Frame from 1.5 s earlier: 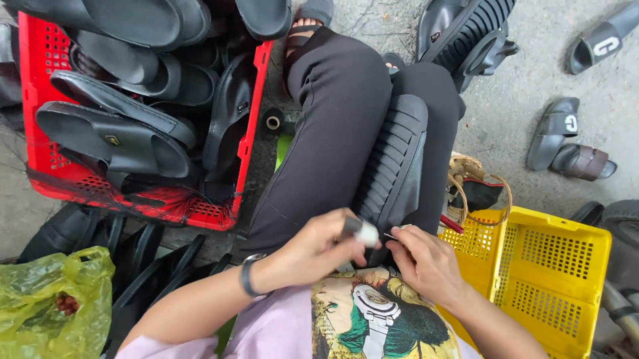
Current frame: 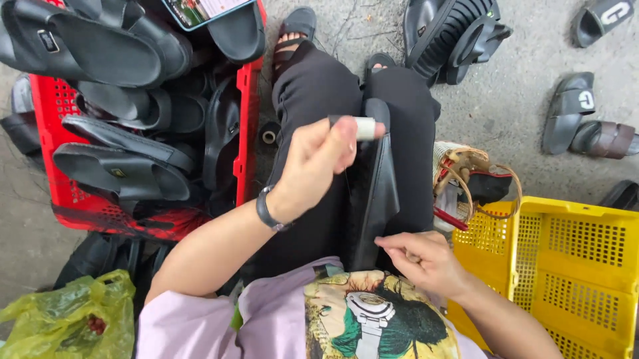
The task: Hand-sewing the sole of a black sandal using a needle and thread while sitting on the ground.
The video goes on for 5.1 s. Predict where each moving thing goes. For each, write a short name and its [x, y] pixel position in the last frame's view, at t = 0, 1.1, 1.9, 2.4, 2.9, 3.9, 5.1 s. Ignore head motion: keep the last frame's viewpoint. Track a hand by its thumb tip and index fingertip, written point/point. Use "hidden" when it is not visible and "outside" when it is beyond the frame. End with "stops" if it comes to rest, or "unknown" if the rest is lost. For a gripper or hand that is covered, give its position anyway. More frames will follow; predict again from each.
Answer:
black sandal with ribbed sole: [373, 184] [374, 178] [368, 172] [356, 171] [365, 176] [367, 176] [372, 171]
sewing awl needle: [404, 254] [381, 230] [380, 228] [469, 202] [577, 169] [386, 220] [381, 223]
black sewing thread: hidden hidden [264, 217] [269, 217] [276, 213] [277, 166] [269, 206]
left hand: [350, 143]/[368, 156] [354, 247]/[353, 206] [341, 261]/[339, 252] [359, 241]/[358, 232] [357, 254]/[340, 236] [329, 202]/[338, 165] [352, 234]/[340, 203]
right hand: [394, 256]/[384, 247] [385, 242]/[378, 225] [382, 239]/[380, 220] [430, 247]/[399, 224] [544, 204]/[544, 191] [404, 234]/[380, 210] [391, 229]/[375, 209]

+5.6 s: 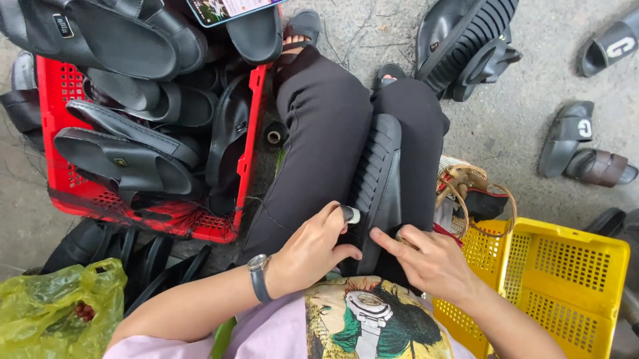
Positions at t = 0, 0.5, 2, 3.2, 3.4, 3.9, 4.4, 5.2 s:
sewing awl needle: [394, 238] [381, 236] [413, 240] [395, 235] [390, 236] [379, 239] [381, 237] [620, 202]
black sewing thread: [272, 215] [270, 216] [288, 210] hidden hidden hidden hidden [407, 236]
left hand: [356, 253]/[346, 223] [346, 243]/[346, 220] [367, 253]/[348, 238] [359, 243]/[370, 190] [358, 244]/[371, 189] [346, 248]/[342, 228] [346, 240]/[346, 216] [371, 261]/[358, 247]
right hand: [399, 250]/[372, 231] [378, 244]/[385, 226] [435, 254]/[438, 217] [408, 251]/[386, 221] [383, 243]/[379, 223] [379, 251]/[379, 228] [379, 249]/[379, 228] [556, 241]/[553, 233]

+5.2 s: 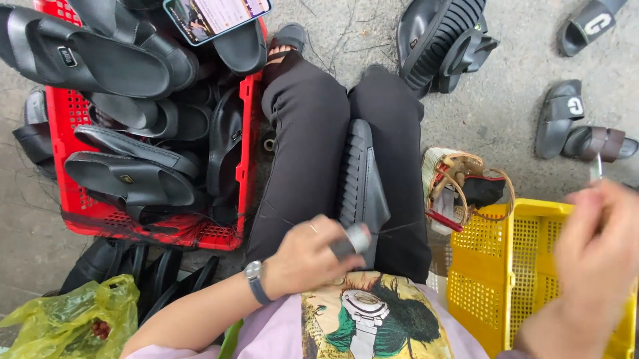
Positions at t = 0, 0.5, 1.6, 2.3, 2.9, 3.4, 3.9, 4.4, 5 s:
black sandal with ribbed sole: [361, 189] [361, 187] [358, 193] [359, 191] [348, 187] [364, 183] [363, 186] [361, 189] [357, 191]
sewing awl needle: [598, 172] [411, 276] [380, 235] [367, 228] [371, 231] [382, 237] [402, 225] [388, 240] [380, 224]
black sewing thread: [394, 228] [282, 209] [331, 211] [277, 197] [261, 219] [284, 214] [279, 219] [278, 203] [277, 185]
left hand: [360, 257]/[345, 244] [349, 229]/[362, 241] [298, 160]/[288, 160] [351, 249]/[351, 188] [343, 237]/[344, 221] [357, 247]/[351, 248] [353, 246]/[340, 231] [328, 127]/[325, 149] [351, 241]/[349, 181]
right hand: [542, 218]/[538, 210] [399, 274]/[390, 262] [394, 245]/[376, 224] [381, 241]/[366, 219] [381, 245]/[375, 223] [404, 253]/[393, 236] [421, 241]/[418, 199] [388, 243]/[382, 220] [393, 233]/[368, 208]

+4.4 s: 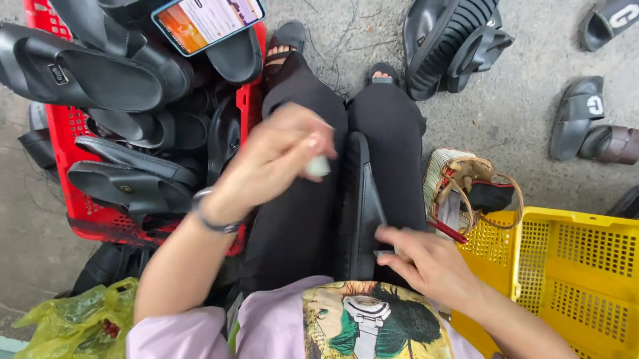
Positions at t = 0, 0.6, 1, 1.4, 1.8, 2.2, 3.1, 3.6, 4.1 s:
black sandal with ribbed sole: [359, 204] [354, 208] [351, 209] [343, 207] [335, 205] [346, 207] [350, 204] stops
sewing awl needle: [388, 252] [381, 236] [372, 233] [377, 234] [374, 235] [386, 236] [407, 256] [392, 234] hidden
black sewing thread: [276, 213] [275, 195] [270, 206] [265, 218] [259, 231] [261, 226] [275, 221] [284, 216] [280, 220]
left hand: [325, 142]/[322, 163] [351, 253]/[348, 193] [355, 258]/[340, 214] [346, 256]/[336, 209] [333, 261]/[337, 245] [344, 248]/[336, 216] [357, 244]/[344, 243] [360, 247]/[357, 247] [346, 255]/[336, 258]
right hand: [389, 255]/[383, 232] [394, 246]/[368, 220] [381, 246]/[373, 229] [389, 243]/[362, 223] [378, 242]/[375, 227] [389, 248]/[371, 228] [423, 237]/[420, 218] [412, 244]/[404, 221] [466, 222]/[460, 214]

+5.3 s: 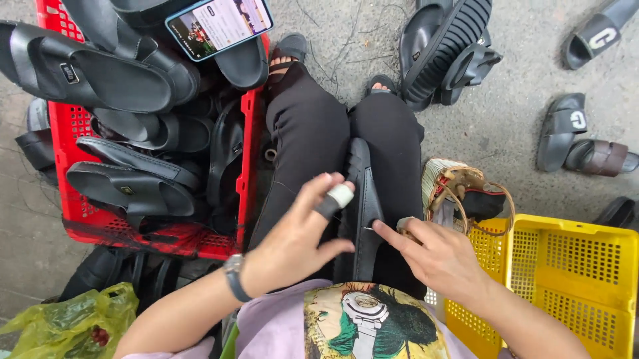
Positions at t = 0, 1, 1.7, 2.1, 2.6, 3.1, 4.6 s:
sewing awl needle: [383, 232] [374, 232] [367, 232] [370, 235] [437, 226] hidden [359, 223]
black sewing thread: [282, 187] hidden [280, 199] [264, 231] [275, 221] [399, 228] hidden
left hand: [341, 234]/[341, 184] [356, 261]/[355, 197] [347, 261]/[343, 212] [335, 267]/[335, 259] [359, 244]/[357, 239] [360, 263]/[340, 251] [352, 240]/[340, 206]
right hand: [403, 243]/[379, 221] [384, 245]/[375, 230] [385, 245]/[363, 229] [378, 245]/[370, 227] [439, 246]/[405, 225] [516, 207]/[515, 189] [374, 231]/[365, 216]

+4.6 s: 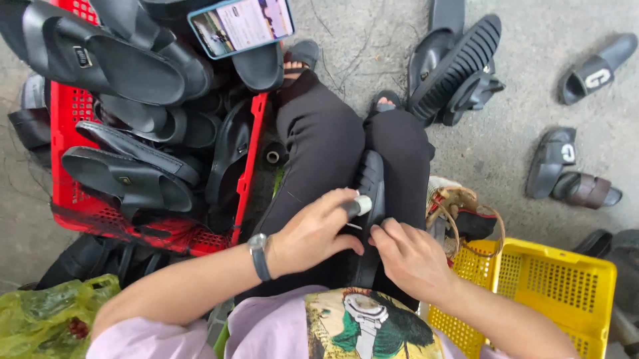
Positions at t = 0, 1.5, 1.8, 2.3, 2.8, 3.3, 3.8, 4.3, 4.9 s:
sewing awl needle: [367, 230] [393, 238] [415, 259] [391, 228] [371, 224] [399, 230] [403, 236] [399, 260] [393, 222]
black sewing thread: hidden hidden hidden [293, 182] [296, 192] [298, 202] [299, 210] [323, 207] [355, 202]
left hand: [360, 246]/[352, 212] [363, 251]/[349, 238] [381, 167]/[388, 183] [331, 202]/[338, 181] [361, 242]/[349, 216] [358, 233]/[352, 217] [367, 246]/[357, 254] [367, 233]/[364, 238] [315, 145]/[309, 146]
right hand: [381, 239]/[375, 224] [407, 265]/[406, 228] [396, 253]/[386, 246] [405, 240]/[383, 218] [381, 235]/[382, 222] [407, 244]/[401, 234] [438, 246]/[432, 234] [398, 259]/[393, 228] [404, 232]/[382, 211]

